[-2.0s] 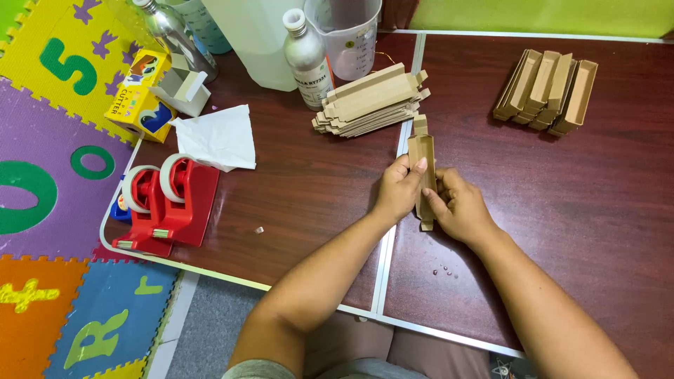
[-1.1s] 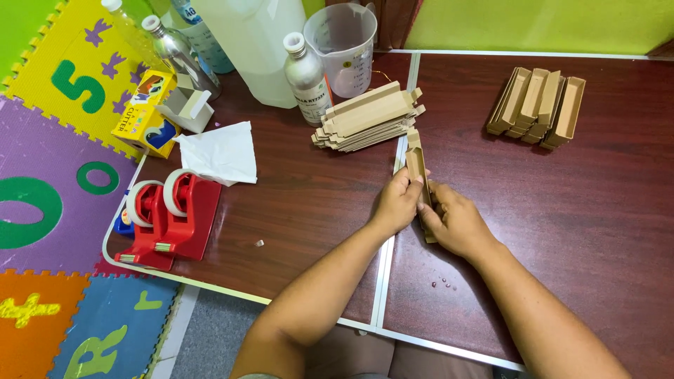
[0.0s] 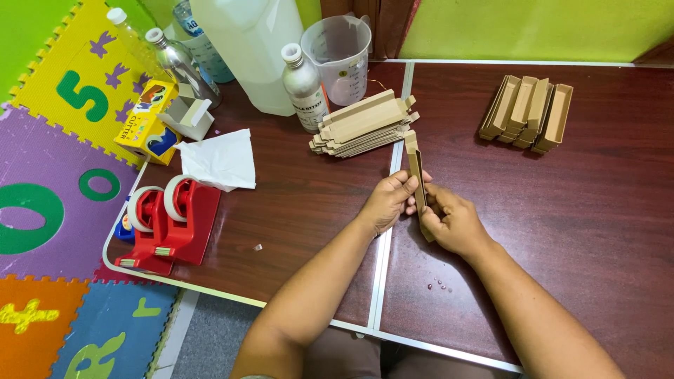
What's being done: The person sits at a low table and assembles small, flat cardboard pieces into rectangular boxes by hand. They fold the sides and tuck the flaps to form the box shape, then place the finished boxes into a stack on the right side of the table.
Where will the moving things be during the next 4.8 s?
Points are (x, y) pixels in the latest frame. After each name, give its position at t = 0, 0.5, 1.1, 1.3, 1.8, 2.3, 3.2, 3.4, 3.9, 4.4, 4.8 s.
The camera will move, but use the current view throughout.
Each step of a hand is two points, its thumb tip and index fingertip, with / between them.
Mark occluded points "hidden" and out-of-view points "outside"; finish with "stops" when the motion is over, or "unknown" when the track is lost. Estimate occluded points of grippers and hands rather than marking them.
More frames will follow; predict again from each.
brown cardboard box: (418, 186) (424, 189) (434, 206) (433, 205) (431, 207) (433, 206) (429, 208) (428, 210) (425, 212) stops
left hand: (416, 178)/(427, 176) (419, 173)/(432, 173) (435, 191)/(447, 196) (434, 190)/(446, 194) (431, 189)/(441, 194) (440, 233)/(448, 201) (428, 190)/(439, 199) (431, 191)/(438, 201) (431, 189)/(437, 202) (443, 210)/(441, 210) (445, 215)/(446, 211)
right hand: (425, 207)/(422, 185) (434, 195)/(448, 164) (438, 190)/(458, 175) (438, 193)/(462, 165) (436, 191)/(454, 167) (436, 190)/(460, 159) (454, 184)/(465, 164) (455, 185)/(459, 169) (450, 187)/(457, 177) (453, 186)/(458, 181) (453, 188)/(460, 183)

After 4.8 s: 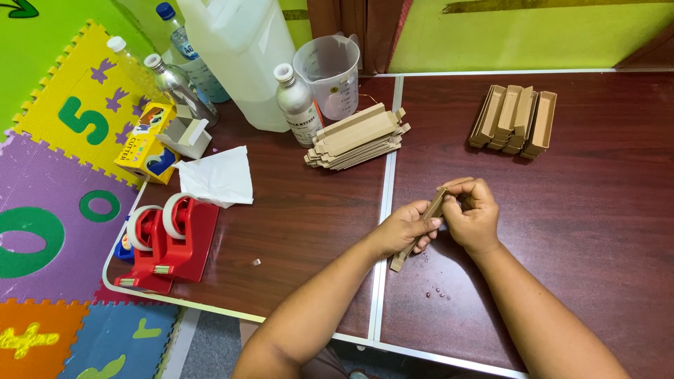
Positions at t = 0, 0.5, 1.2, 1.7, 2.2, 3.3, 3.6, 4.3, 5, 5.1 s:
brown cardboard box: (422, 224) (423, 226) (397, 196) (433, 208) (430, 200) (430, 205) (430, 206) (424, 210) stops
left hand: (440, 223)/(441, 219) (442, 224)/(442, 221) (379, 177)/(389, 180) (418, 203)/(434, 196) (430, 208)/(429, 188) (434, 213)/(435, 186) (434, 213)/(433, 186) (429, 199)/(433, 184) stops
right hand: (447, 196)/(453, 191) (455, 192)/(456, 188) (410, 222)/(412, 198) (459, 188)/(450, 175) (452, 186)/(464, 174) (445, 192)/(451, 177) (443, 192)/(475, 160) (439, 192)/(446, 174) (448, 186)/(445, 175) (447, 186)/(445, 176)

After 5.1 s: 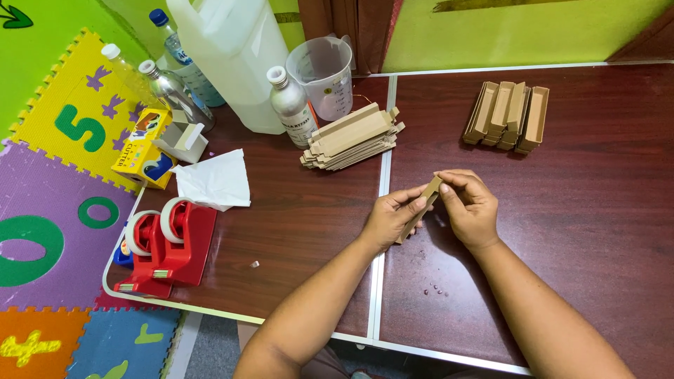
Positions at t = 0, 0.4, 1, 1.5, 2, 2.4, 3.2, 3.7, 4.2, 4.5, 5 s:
brown cardboard box: (418, 210) (421, 211) (426, 210) (415, 205) (414, 203) (421, 213) (428, 177) (409, 185) (474, 144) (582, 123) (545, 126)
left hand: (425, 201)/(427, 185) (428, 205)/(430, 188) (433, 207)/(435, 190) (411, 190)/(417, 183) (413, 192)/(417, 172) (425, 201)/(429, 186) (395, 185)/(391, 168) (370, 169)/(374, 163) (374, 170)/(380, 166) (388, 181)/(389, 173) (392, 183)/(393, 175)
right hand: (441, 184)/(439, 174) (446, 185)/(444, 180) (451, 187)/(444, 183) (440, 190)/(442, 175) (423, 198)/(425, 174) (439, 185)/(437, 170) (462, 169)/(463, 157) (430, 193)/(435, 185) (456, 185)/(465, 186) (542, 152)/(555, 155) (521, 151)/(541, 143)

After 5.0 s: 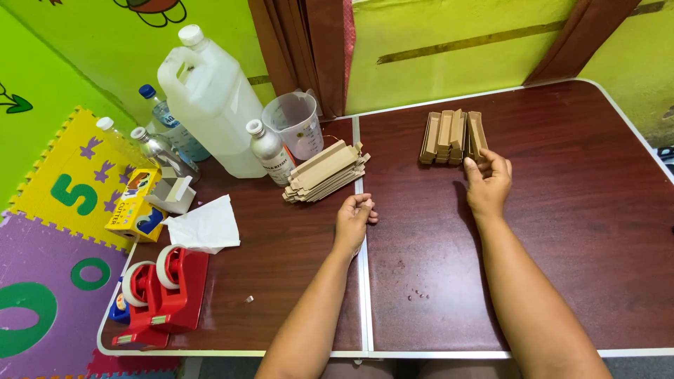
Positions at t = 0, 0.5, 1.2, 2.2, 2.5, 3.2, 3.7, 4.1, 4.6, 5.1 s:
left hand: (369, 202)/(369, 195) (369, 202)/(369, 196) (371, 203)/(372, 197) (372, 204)/(372, 198) (374, 205)/(374, 198) (378, 198)/(379, 193) (382, 190)/(385, 186) (380, 203)/(385, 198) (348, 190)/(333, 170) (335, 187)/(332, 179)
right hand: (469, 159)/(482, 150) (468, 165)/(484, 154) (471, 163)/(480, 149) (460, 166)/(493, 137) (447, 172)/(488, 139) (465, 165)/(496, 144) (488, 174)/(518, 157) (447, 218)/(451, 205) (439, 209)/(449, 197) (444, 208)/(455, 194)

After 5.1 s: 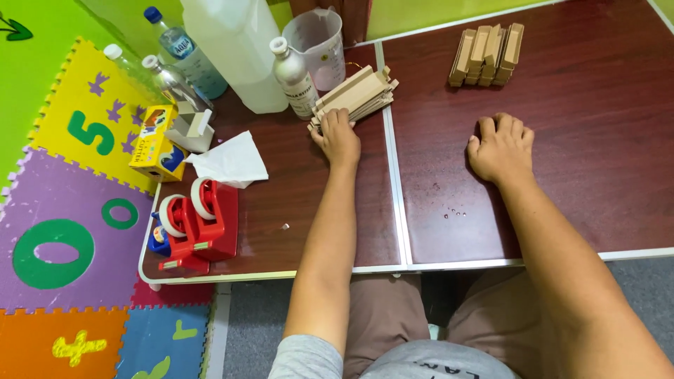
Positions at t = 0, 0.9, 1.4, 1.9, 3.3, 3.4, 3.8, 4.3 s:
brown cardboard box blank: (352, 93) (352, 103) (348, 102) (345, 91) (407, 131) (408, 133) (409, 134) (418, 130)
left hand: (351, 123)/(348, 115) (355, 132)/(346, 126) (348, 122)/(344, 127) (333, 120)/(334, 116) (396, 135)/(388, 108) (400, 138)/(393, 111) (408, 139)/(402, 113) (408, 132)/(412, 122)
right hand: (471, 137)/(482, 124) (470, 137)/(482, 124) (457, 129)/(478, 125) (446, 128)/(469, 114) (453, 113)/(426, 127) (431, 135)/(423, 135) (416, 151)/(418, 142) (417, 136)/(419, 137)

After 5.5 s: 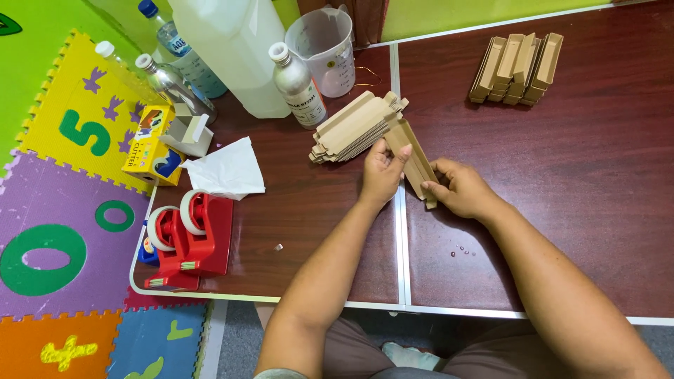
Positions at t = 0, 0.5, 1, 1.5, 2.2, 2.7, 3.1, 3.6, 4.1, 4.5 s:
brown cardboard box blank: (410, 158) (415, 164) (414, 168) (414, 172) (416, 166) (417, 161) (414, 159) (415, 156) (409, 153) (411, 159)
left hand: (412, 144)/(405, 148) (413, 151)/(408, 154) (405, 145)/(402, 146) (402, 151)/(400, 146) (408, 154)/(412, 147) (407, 148)/(407, 146) (399, 143)/(398, 143) (409, 145)/(408, 141) (400, 138)/(400, 140) (389, 133)/(391, 138)
right hand: (426, 184)/(423, 174) (425, 186)/(420, 167) (429, 187)/(421, 163) (428, 184)/(416, 158) (420, 195)/(418, 157) (430, 176)/(427, 162) (424, 181)/(423, 157) (427, 176)/(428, 156) (431, 171)/(433, 160) (427, 178)/(427, 164)

